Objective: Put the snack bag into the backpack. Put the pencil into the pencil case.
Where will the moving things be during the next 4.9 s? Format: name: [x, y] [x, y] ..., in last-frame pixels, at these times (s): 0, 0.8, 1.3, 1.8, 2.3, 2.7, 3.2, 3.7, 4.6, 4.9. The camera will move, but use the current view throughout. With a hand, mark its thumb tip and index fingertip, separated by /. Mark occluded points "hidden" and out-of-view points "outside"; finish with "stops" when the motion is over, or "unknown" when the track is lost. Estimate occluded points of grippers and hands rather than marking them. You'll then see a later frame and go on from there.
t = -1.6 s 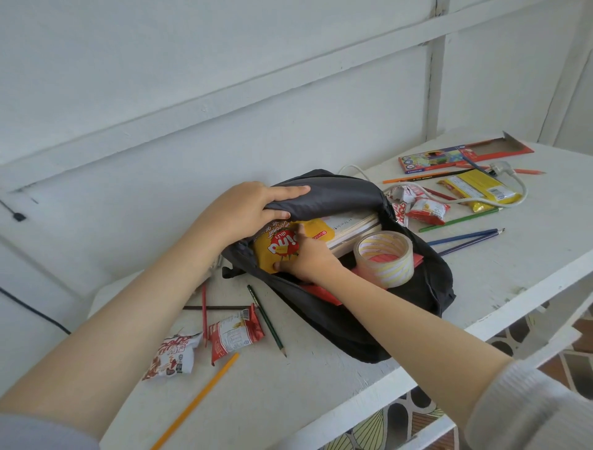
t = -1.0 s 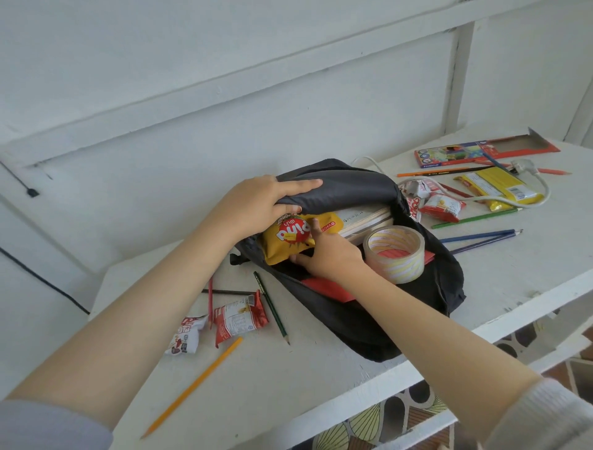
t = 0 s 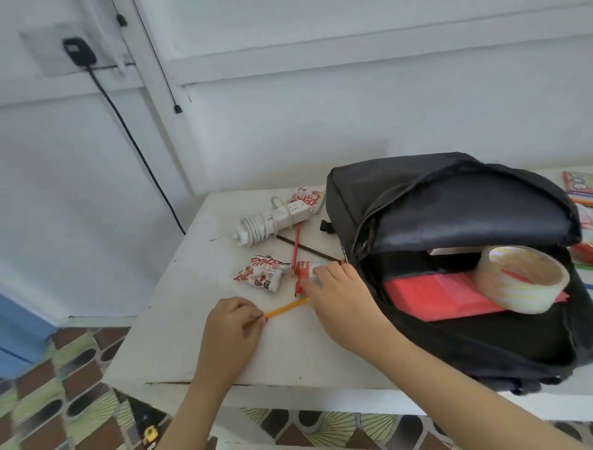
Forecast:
yellow pencil: [273, 314] [228, 272] [224, 271] [417, 127] outside outside outside outside outside outside
red pencil: [296, 247] hidden hidden [484, 175] outside outside outside outside outside outside
red cardboard pencil box: [579, 183] [579, 183] [579, 183] [579, 183] [579, 183] [579, 183] [579, 183] [579, 183] outside outside
left hand: [265, 326]/[264, 320] [217, 292]/[239, 280] [227, 265]/[236, 257] [400, 122]/[422, 130] outside outside outside outside outside outside
right hand: [332, 319]/[318, 301] [293, 245]/[293, 246] [301, 219]/[292, 218] [479, 162]/[486, 136] outside outside outside outside outside outside

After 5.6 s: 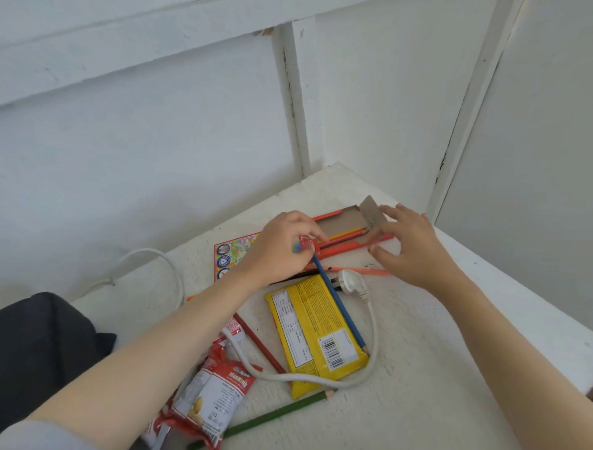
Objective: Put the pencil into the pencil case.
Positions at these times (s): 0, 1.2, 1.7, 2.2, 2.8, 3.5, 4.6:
blue pencil: [338, 302] [321, 169] [351, 203] [349, 209] [345, 221] [335, 233] [328, 246]
salmon pink pencil: [361, 271] [359, 201] [348, 218] [348, 224] [350, 228] [336, 239] hidden
left hand: [312, 244]/[329, 240] [322, 205]/[322, 194] [328, 223]/[332, 209] [321, 225]/[331, 212] [320, 228]/[330, 224] [319, 230]/[311, 242] [290, 259]/[299, 261]
right hand: [369, 244]/[362, 240] [374, 181]/[387, 166] [359, 204]/[387, 185] [346, 232]/[385, 196] [391, 218]/[384, 209] [353, 231]/[350, 221] [325, 251]/[316, 253]

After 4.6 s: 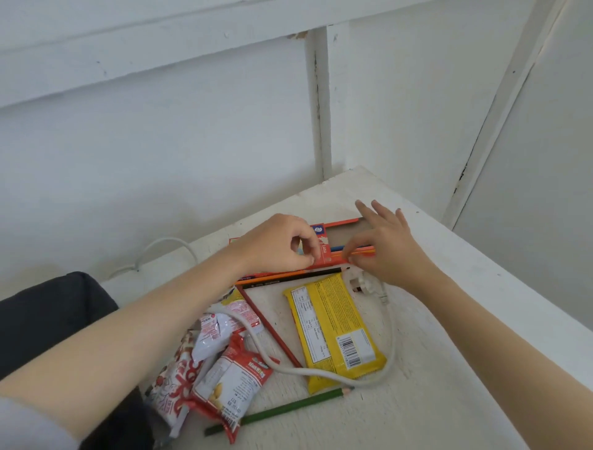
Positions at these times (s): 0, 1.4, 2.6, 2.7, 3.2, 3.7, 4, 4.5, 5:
reddish-brown pencil: [270, 328] [333, 180] [363, 235] [359, 239] [350, 244] stops
black pencil: [292, 277] [393, 218] [354, 244] [354, 244] [354, 244] hidden hidden hidden hidden
orange pencil: [273, 276] [273, 276] [273, 276] [273, 276] [273, 276] [273, 276] [266, 287] [263, 288] [345, 232]
green pencil: [278, 410] [278, 410] [278, 410] [278, 410] [278, 410] [278, 410] [278, 410] [269, 428] [301, 356]
left hand: [312, 257]/[321, 259] [332, 186]/[333, 176] [338, 237]/[343, 237] [332, 240]/[333, 241] [332, 241]/[333, 236] [255, 267]/[267, 269] [255, 300]/[259, 303] [315, 401]/[291, 394] [314, 331]/[314, 329]
right hand: [347, 252]/[337, 253] [453, 201]/[450, 199] [398, 232]/[401, 231] [400, 234]/[399, 233] [373, 240]/[364, 228] [303, 263]/[301, 264] [286, 271]/[292, 275] [310, 236]/[308, 244] [397, 204]/[394, 211]

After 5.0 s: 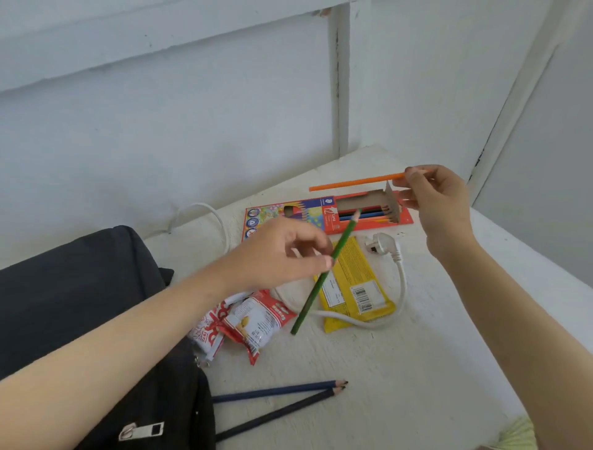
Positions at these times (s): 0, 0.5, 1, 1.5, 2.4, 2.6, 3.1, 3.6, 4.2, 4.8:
orange pencil: [363, 181] [397, 185] [378, 188] [380, 201] [358, 209] stops
green pencil: [325, 273] [350, 139] [385, 156] [381, 198] [360, 203] [355, 206] stops
navy blue pencil: [278, 391] [278, 391] [278, 391] [278, 391] [278, 391] [278, 391] [277, 389] [295, 299] [344, 148] [356, 152]
dark purple pencil: [280, 414] [280, 414] [280, 414] [280, 414] [280, 414] [280, 414] [275, 416] [349, 337] [399, 175] [373, 186]
left hand: [334, 267]/[334, 264] [347, 132]/[350, 135] [378, 156]/[378, 157] [367, 192]/[373, 192] [334, 216]/[339, 212] [323, 240]/[326, 241] [303, 387]/[290, 378] [306, 289]/[309, 287] [343, 144]/[345, 141] [356, 146]/[358, 141]
right hand: [411, 166]/[407, 172] [439, 172]/[432, 169] [386, 187]/[413, 171] [408, 197]/[414, 195] [375, 210]/[370, 195] [349, 246]/[343, 243] [320, 402]/[318, 403] [361, 291]/[368, 289] [434, 157]/[442, 152] [382, 189]/[415, 161]

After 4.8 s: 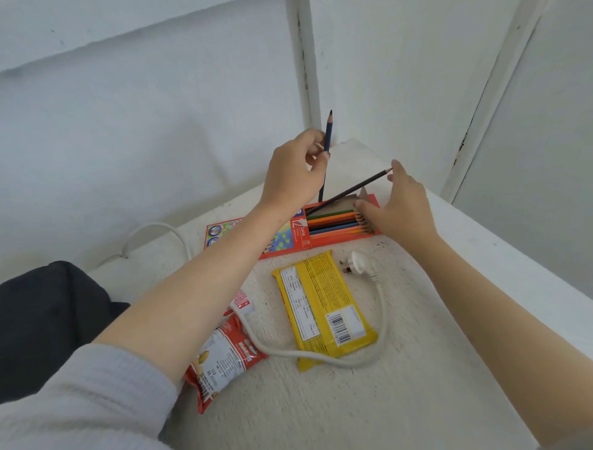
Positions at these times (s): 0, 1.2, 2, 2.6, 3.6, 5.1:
black backpack: [51, 320] [51, 320] [51, 320] outside outside [53, 320]
navy blue pencil: [325, 156] [351, 203] hidden hidden hidden hidden
dark purple pencil: [348, 192] [359, 204] hidden hidden hidden hidden
left hand: [325, 151]/[326, 144] [336, 204]/[337, 210] [198, 282]/[216, 270] outside outside outside
right hand: [358, 196]/[393, 160] [370, 210]/[387, 180] [273, 246]/[267, 235] outside outside outside

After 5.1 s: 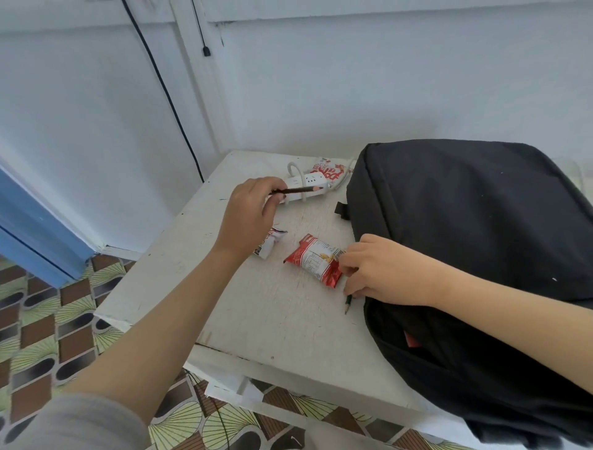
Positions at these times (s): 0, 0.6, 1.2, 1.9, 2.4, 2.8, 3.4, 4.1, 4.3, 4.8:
dark brown pencil: [295, 190] [458, 127] outside outside outside outside outside outside outside hidden
dark green pencil: [349, 299] [482, 220] outside outside outside outside outside outside outside outside
left hand: [276, 194]/[282, 188] [427, 151]/[442, 135] outside outside outside outside outside outside outside outside
right hand: [359, 305]/[352, 300] [523, 174]/[525, 168] outside outside outside outside outside outside outside outside

